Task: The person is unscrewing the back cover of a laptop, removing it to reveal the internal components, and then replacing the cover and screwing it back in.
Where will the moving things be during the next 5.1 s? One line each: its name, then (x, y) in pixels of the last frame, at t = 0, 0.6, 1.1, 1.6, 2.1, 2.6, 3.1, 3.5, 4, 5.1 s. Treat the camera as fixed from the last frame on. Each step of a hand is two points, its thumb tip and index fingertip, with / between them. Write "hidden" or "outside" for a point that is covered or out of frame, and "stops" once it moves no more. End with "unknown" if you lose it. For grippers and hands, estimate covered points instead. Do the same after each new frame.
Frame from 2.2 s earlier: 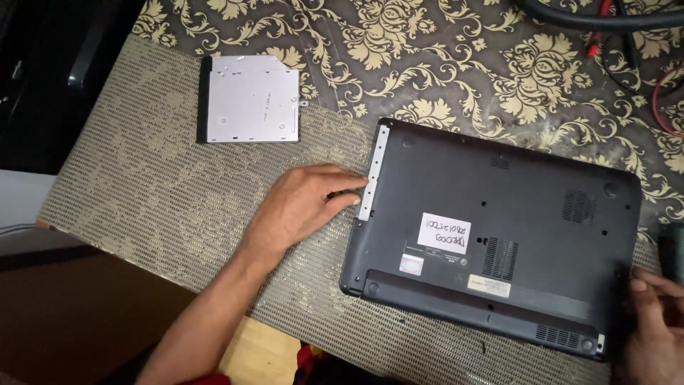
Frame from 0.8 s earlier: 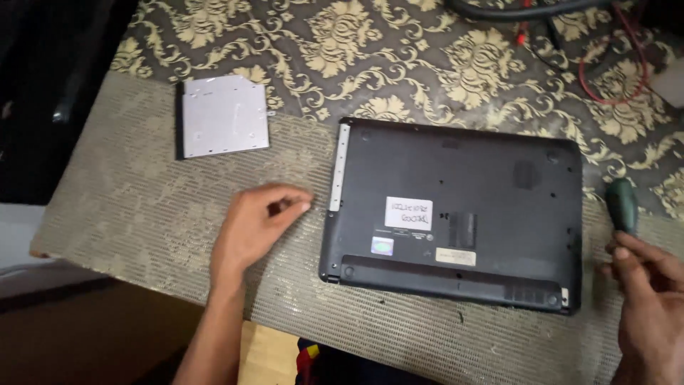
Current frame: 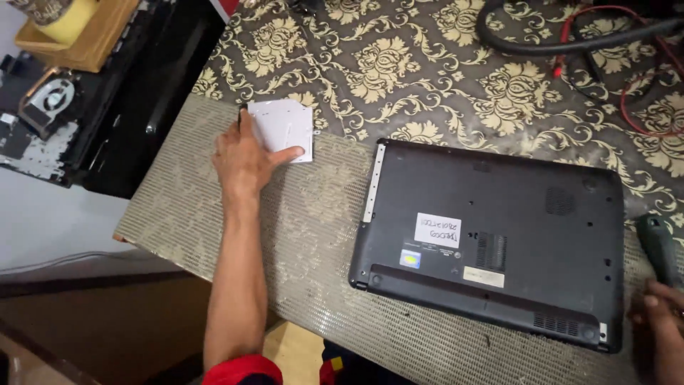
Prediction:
silver optical drive with black bezel: (277, 132) (257, 127) (319, 168) (349, 181) (365, 184) (371, 182) hidden hidden hidden hidden
black laptop: (489, 241) (489, 241) (489, 241) (489, 241) (489, 241) (478, 236) (479, 236) (480, 236) (471, 232) (484, 236)
green-handled screwdriver: (664, 265) (664, 265) (664, 265) (664, 265) (664, 265) (664, 265) (658, 260) outside (561, 359) (656, 325)
left hand: (301, 152)/(238, 112) (231, 134)/(227, 113) (291, 169)/(271, 149) (326, 182)/(310, 153) (361, 193)/(355, 162) (363, 184)/(367, 172) (345, 182)/(348, 167) (368, 216)/(372, 199) (440, 318)/(462, 300) (358, 254)/(355, 228)
right hand: (652, 297)/(651, 284) (648, 295)/(649, 283) (641, 298)/(642, 285) (642, 297)/(643, 285) (640, 296)/(640, 284) (612, 291)/(621, 270) (646, 276)/(683, 252) outside (543, 350)/(556, 320) (613, 317)/(633, 298)

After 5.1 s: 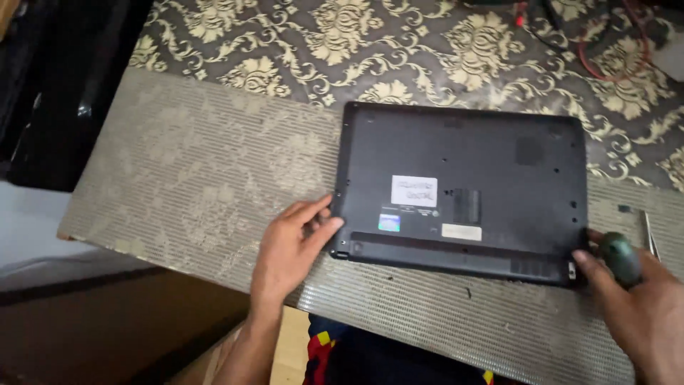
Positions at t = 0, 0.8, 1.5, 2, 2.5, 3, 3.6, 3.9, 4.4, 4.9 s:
green-handled screwdriver: (618, 258) (675, 276) (536, 213) (518, 212) (523, 209) (528, 210) (523, 210) (585, 219) (592, 257) (553, 250)
left hand: (336, 222)/(331, 197) (340, 213)/(342, 197) (446, 234)/(452, 219) (448, 232)/(454, 220) (448, 231)/(451, 221) (428, 215)/(435, 202) (429, 212)/(429, 195) (379, 206)/(378, 174) (345, 237)/(336, 191) (344, 237)/(335, 191)
right hand: (580, 256)/(597, 236) (640, 252)/(643, 241) (550, 217)/(629, 175) (544, 212)/(584, 174) (542, 209)/(589, 173) (553, 212)/(619, 187) (538, 212)/(617, 190) (589, 206)/outside (576, 265)/outside (536, 258)/(633, 221)

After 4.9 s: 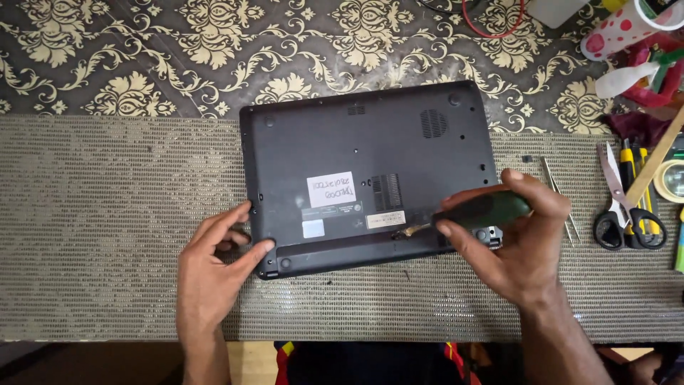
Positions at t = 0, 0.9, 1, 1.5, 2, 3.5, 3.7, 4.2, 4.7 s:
green-handled screwdriver: (464, 215) (416, 234) (407, 255) (431, 246) (431, 248) (433, 257) (438, 250) (432, 249) (411, 247)
left hand: (266, 250)/(245, 204) (403, 240)/(406, 235) (393, 243)/(410, 236) (407, 241)/(403, 230) (411, 250)/(410, 235) (409, 258)/(411, 220) (411, 247)/(412, 226) (410, 253)/(411, 232) (306, 228)/(307, 205)
right hand: (446, 230)/(514, 179) (427, 271)/(427, 217) (440, 257)/(416, 241) (414, 281)/(434, 213) (416, 294)/(438, 228) (433, 282)/(416, 226) (433, 296)/(422, 228) (416, 289)/(452, 235) (404, 254)/(396, 237)

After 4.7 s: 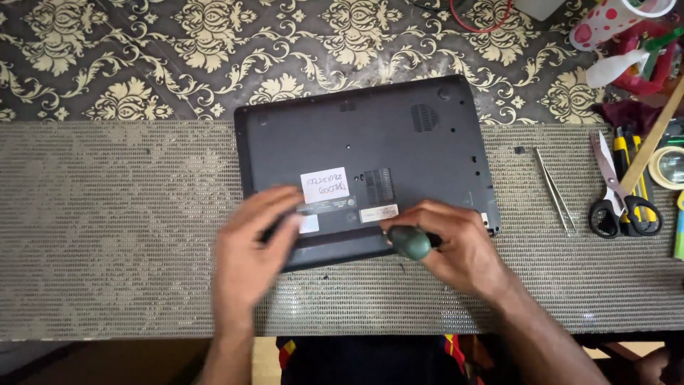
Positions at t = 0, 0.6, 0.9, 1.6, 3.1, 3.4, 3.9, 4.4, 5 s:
green-handled screwdriver: (405, 240) (419, 234) (424, 242) (431, 245) (530, 178) (490, 188) (459, 203) (452, 218) (444, 215)
left hand: (301, 224)/(301, 200) (260, 231)/(243, 200) (260, 232)/(243, 201) (260, 230)/(243, 200) (261, 232)/(241, 200) (255, 224)/(239, 198) (366, 238)/(365, 223) stops
right hand: (398, 246)/(390, 230) (389, 241)/(395, 229) (386, 242)/(405, 233) (386, 248)/(399, 224) (477, 196)/(488, 163) (472, 199)/(463, 172) (444, 217)/(448, 171) (429, 230)/(438, 186) (431, 226)/(430, 187)

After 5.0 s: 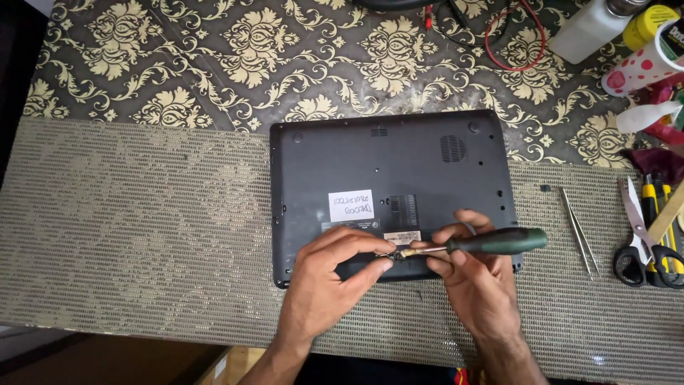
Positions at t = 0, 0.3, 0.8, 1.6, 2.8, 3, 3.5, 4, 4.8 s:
green-handled screwdriver: (470, 245) (470, 240) (463, 224) (477, 232) (467, 165) (444, 166) (407, 184) (425, 178) (408, 191)
left hand: (391, 265)/(391, 248) (394, 262)/(394, 247) (345, 235)/(344, 225) (383, 256)/(383, 242) (300, 239)/(267, 190) (300, 240)/(271, 194) (374, 221)/(369, 191) (398, 209)/(402, 181) (288, 163)/(276, 134)
right hand: (456, 254)/(457, 216) (452, 249)/(453, 220) (437, 238)/(471, 190) (482, 229)/(555, 200) (442, 170)/(541, 118) (420, 179)/(496, 122) (406, 182)/(433, 163) (401, 198)/(414, 168) (382, 210)/(384, 200)

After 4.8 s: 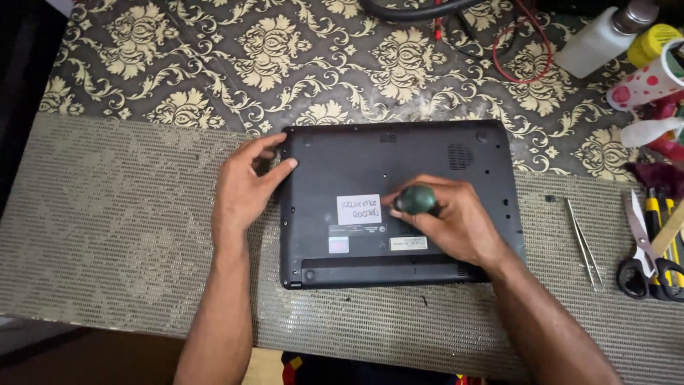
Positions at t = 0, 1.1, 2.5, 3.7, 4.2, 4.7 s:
green-handled screwdriver: (411, 200) (411, 201) (420, 198) (457, 164) (449, 168) (449, 173)
left hand: (293, 168)/(283, 139) (293, 170)/(284, 142) (295, 168)/(285, 140) (381, 208)/(384, 186) (388, 211)/(393, 193) (381, 202)/(384, 200)
right hand: (386, 218)/(388, 208) (393, 210)/(398, 206) (393, 212)/(400, 205) (430, 181)/(448, 153) (416, 185)/(436, 157) (405, 193)/(429, 169)

